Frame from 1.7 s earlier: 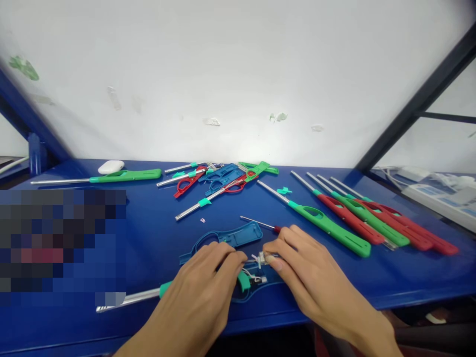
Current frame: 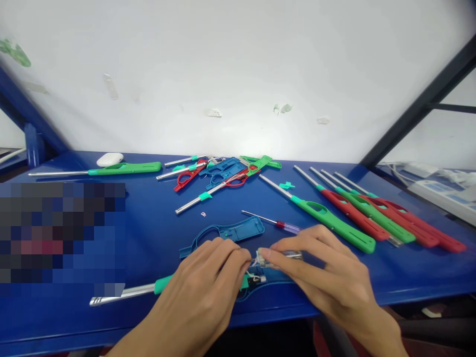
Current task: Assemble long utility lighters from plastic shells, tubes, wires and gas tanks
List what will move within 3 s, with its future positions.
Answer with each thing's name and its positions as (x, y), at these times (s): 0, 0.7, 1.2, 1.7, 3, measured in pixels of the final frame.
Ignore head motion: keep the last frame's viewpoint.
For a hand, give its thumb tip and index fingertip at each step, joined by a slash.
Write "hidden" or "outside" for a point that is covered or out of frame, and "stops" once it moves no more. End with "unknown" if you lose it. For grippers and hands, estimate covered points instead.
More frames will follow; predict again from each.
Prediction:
blue utility lighter body with metal tube: (245, 284) (243, 286) (243, 287) (243, 289) (252, 291)
clear gas tank: (280, 256) (278, 257) (278, 259) (278, 260) (280, 272)
left hand: (242, 265)/(251, 268) (239, 267)/(252, 266) (240, 265)/(251, 270) (238, 270)/(251, 270) (224, 307)/(248, 291)
right hand: (290, 252)/(262, 255) (289, 254)/(261, 255) (286, 252)/(262, 257) (284, 253)/(261, 257) (294, 265)/(260, 268)

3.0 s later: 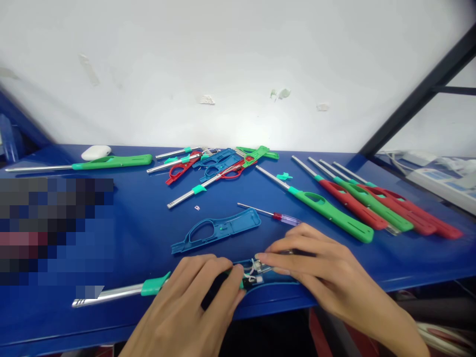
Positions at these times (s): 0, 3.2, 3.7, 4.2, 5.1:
blue utility lighter body with metal tube: (247, 285) hidden (233, 274) stops
blue plastic shell cover: (220, 229) (220, 229) (220, 229) (220, 229) (251, 262)

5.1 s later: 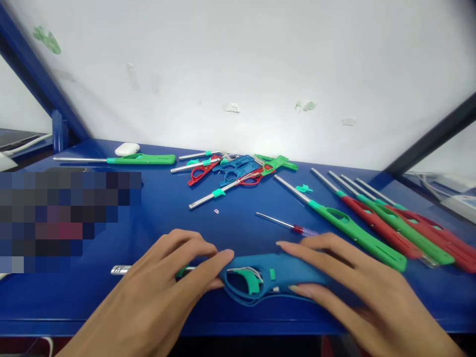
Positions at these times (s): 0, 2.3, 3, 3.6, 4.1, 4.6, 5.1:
blue utility lighter body with metal tube: (245, 282) (255, 282) (254, 298) (254, 304) (255, 308) (261, 290) (284, 228)
blue plastic shell cover: (271, 274) (276, 288) (278, 302) (280, 308) (280, 310) (286, 301) (302, 247)
right hand: (299, 285)/(278, 248) (283, 299)/(279, 286) (289, 315)/(283, 286) (291, 325)/(285, 291) (291, 327)/(280, 296) (329, 337)/(283, 268) (317, 256)/(297, 229)

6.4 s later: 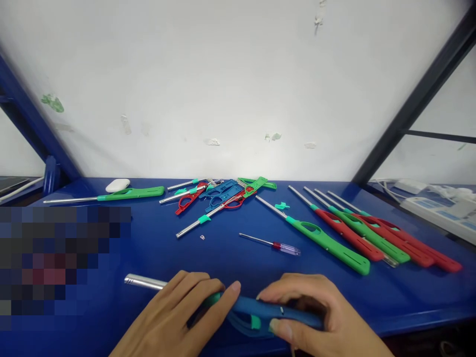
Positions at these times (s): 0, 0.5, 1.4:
blue utility lighter body with metal tube: (245, 311) (228, 284) (226, 291)
blue plastic shell cover: (270, 311) (251, 275) (248, 295)
left hand: (196, 312)/(237, 289) (202, 289)/(222, 265) (181, 292)/(222, 269)
right hand: (271, 312)/(266, 292) (283, 269)/(272, 255) (294, 259)/(276, 244)

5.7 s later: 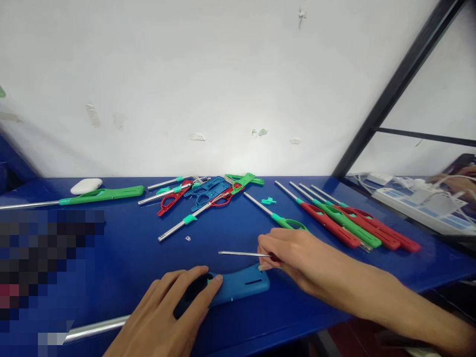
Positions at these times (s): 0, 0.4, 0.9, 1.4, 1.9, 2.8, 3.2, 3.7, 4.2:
screwdriver with purple and red handle: (269, 256) (263, 261) (270, 241) (272, 242) (284, 250) (313, 230) (299, 246) (294, 248) (275, 239)
left hand: (179, 312)/(219, 282) (178, 315)/(220, 282) (178, 316)/(220, 284) (170, 319)/(219, 283) stops
right hand: (277, 263)/(274, 272) (274, 269)/(265, 277) (255, 271)/(276, 259) (250, 280)/(281, 261) (253, 272)/(293, 258) (312, 227)/(301, 232) (302, 233)/(290, 256) (294, 235)/(287, 259) (264, 247)/(265, 211)

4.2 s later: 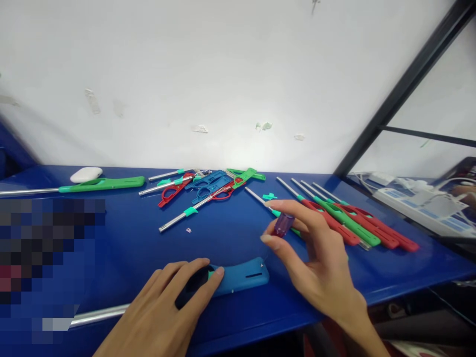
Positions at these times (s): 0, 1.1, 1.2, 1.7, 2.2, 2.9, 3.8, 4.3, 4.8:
screwdriver with purple and red handle: (279, 233) (282, 247) (284, 245) (284, 244) (285, 243) (286, 242) (285, 246) (284, 244) (287, 242)
left hand: (170, 307)/(220, 275) (168, 306)/(222, 274) (169, 305)/(222, 273) (166, 309)/(222, 275) (166, 308)/(221, 275) (167, 309)/(223, 275) (166, 308)/(222, 274) (206, 296)/(226, 260) (165, 308)/(221, 275)
right hand: (266, 241)/(270, 205) (282, 239)/(279, 228) (280, 239)/(280, 217) (285, 235)/(287, 220) (294, 233)/(285, 213) (290, 232)/(291, 220) (286, 234)/(284, 225) (291, 233)/(276, 228) (284, 241)/(280, 229)

